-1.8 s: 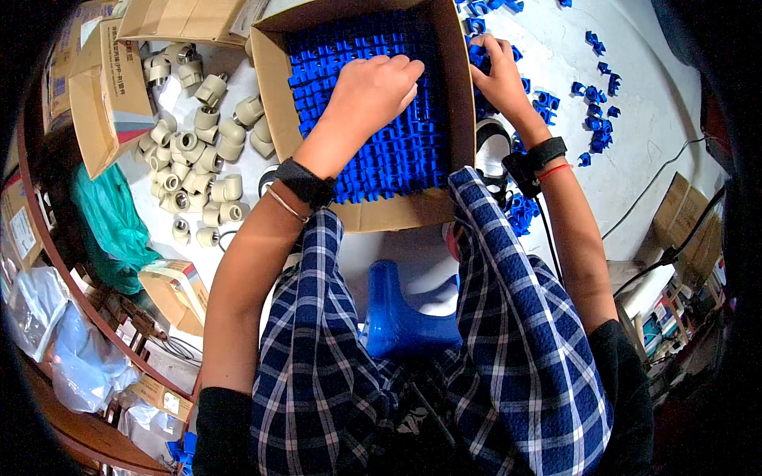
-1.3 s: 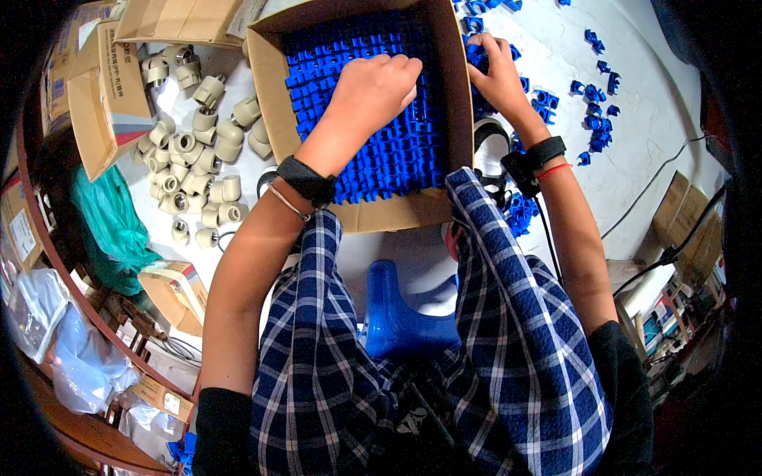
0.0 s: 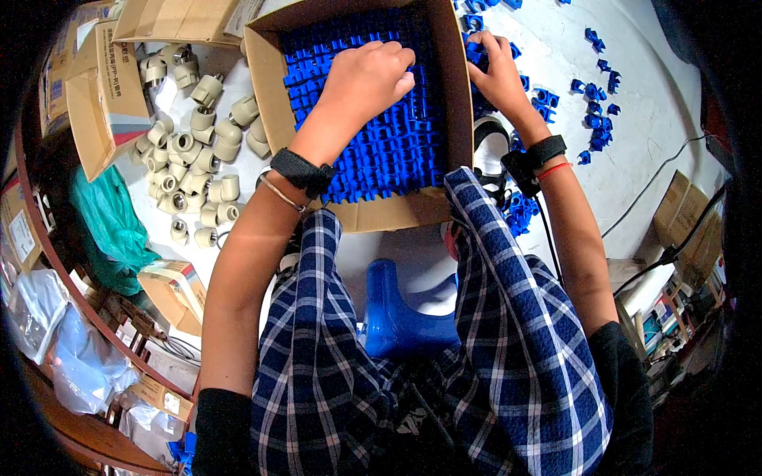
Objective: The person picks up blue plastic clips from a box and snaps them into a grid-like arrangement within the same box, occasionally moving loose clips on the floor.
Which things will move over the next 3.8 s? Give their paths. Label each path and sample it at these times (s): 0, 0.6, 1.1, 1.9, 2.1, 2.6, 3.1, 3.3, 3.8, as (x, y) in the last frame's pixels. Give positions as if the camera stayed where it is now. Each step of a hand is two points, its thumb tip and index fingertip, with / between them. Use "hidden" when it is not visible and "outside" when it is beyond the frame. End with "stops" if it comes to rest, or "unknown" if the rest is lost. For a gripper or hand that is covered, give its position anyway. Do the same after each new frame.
left hand: (412, 72)/(407, 58) (415, 114)/(412, 105) (419, 127)/(414, 116) (416, 130)/(410, 122) (415, 128)/(410, 118) (413, 116)/(415, 106) (403, 123)/(415, 117) (407, 130)/(422, 123) (413, 124)/(420, 118)

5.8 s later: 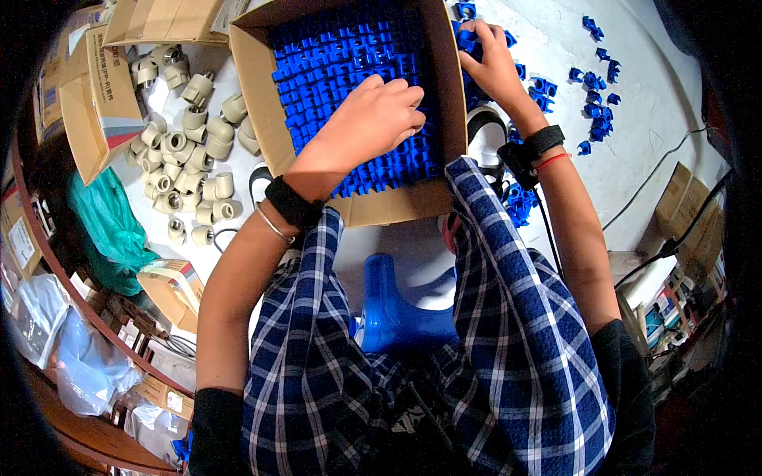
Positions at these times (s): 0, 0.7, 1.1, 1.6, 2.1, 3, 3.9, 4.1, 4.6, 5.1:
handful of blue plastic clips: hidden (468, 42) (468, 42) (474, 43) (534, 49) (342, 116) (324, 95) (323, 108) (297, 96) (304, 89)
left hand: (413, 127)/(410, 121) (419, 105)/(427, 59) (432, 128)/(435, 75) (321, 50)/(321, 22) (391, 44)/(439, 69) (369, 120)/(363, 57) (350, 113)/(348, 72) (343, 111)/(353, 83) (309, 68)/(330, 82) (325, 63)/(340, 85)

